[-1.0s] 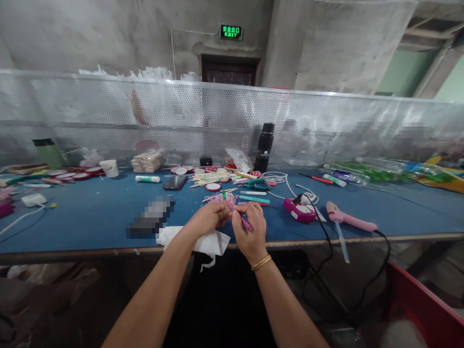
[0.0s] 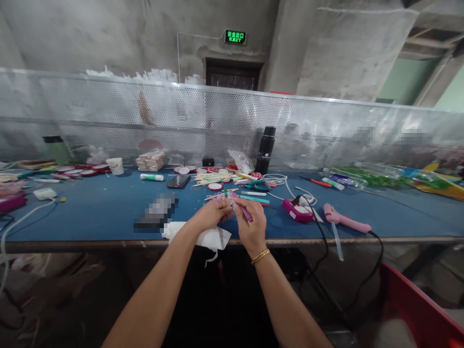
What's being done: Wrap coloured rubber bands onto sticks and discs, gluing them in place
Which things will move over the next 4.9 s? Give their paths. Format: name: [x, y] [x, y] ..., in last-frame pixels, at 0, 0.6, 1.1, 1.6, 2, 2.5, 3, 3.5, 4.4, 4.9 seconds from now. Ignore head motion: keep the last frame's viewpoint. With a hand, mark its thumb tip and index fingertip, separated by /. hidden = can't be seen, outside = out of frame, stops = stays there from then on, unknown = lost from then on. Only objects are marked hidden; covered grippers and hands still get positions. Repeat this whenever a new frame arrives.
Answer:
pink-purple pen-shaped tool: [243, 210] [247, 208] [245, 213] [242, 206] [244, 201] [234, 202] [231, 202] [235, 200] [232, 201] [229, 203]
small green-tipped wooden stick: [226, 197] [225, 195] [226, 197] [226, 197] [222, 194] [222, 192] [219, 194] [219, 194] [217, 191] [216, 191]
left hand: [234, 209]/[229, 218] [234, 208]/[231, 217] [234, 209]/[230, 218] [235, 208]/[231, 217] [231, 203]/[231, 209] [232, 195]/[227, 203] [231, 200]/[221, 205] [233, 199]/[226, 204] [230, 199]/[223, 203] [228, 203]/[219, 204]
right hand: [237, 206]/[234, 201] [243, 206]/[242, 202] [240, 208]/[240, 207] [240, 206]/[239, 202] [242, 204]/[239, 194] [230, 207]/[234, 189] [228, 208]/[228, 193] [233, 206]/[233, 190] [231, 207]/[229, 192] [228, 208]/[225, 194]

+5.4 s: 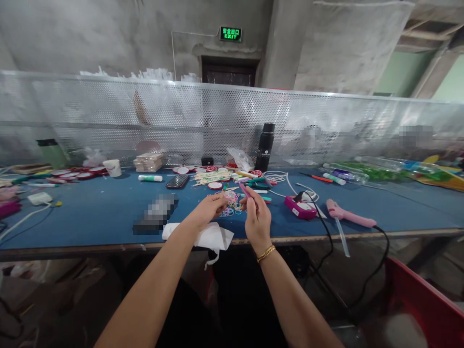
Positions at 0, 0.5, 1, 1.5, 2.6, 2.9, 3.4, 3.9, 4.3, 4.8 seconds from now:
pink-purple pen-shaped tool: [247, 195] [250, 203] [249, 210] [247, 211] stops
left hand: [233, 199]/[222, 204] [229, 197]/[231, 198] [239, 208]/[230, 216] stops
right hand: [251, 198]/[246, 187] [247, 201]/[243, 194] [245, 205]/[243, 208] [242, 205]/[241, 208] stops

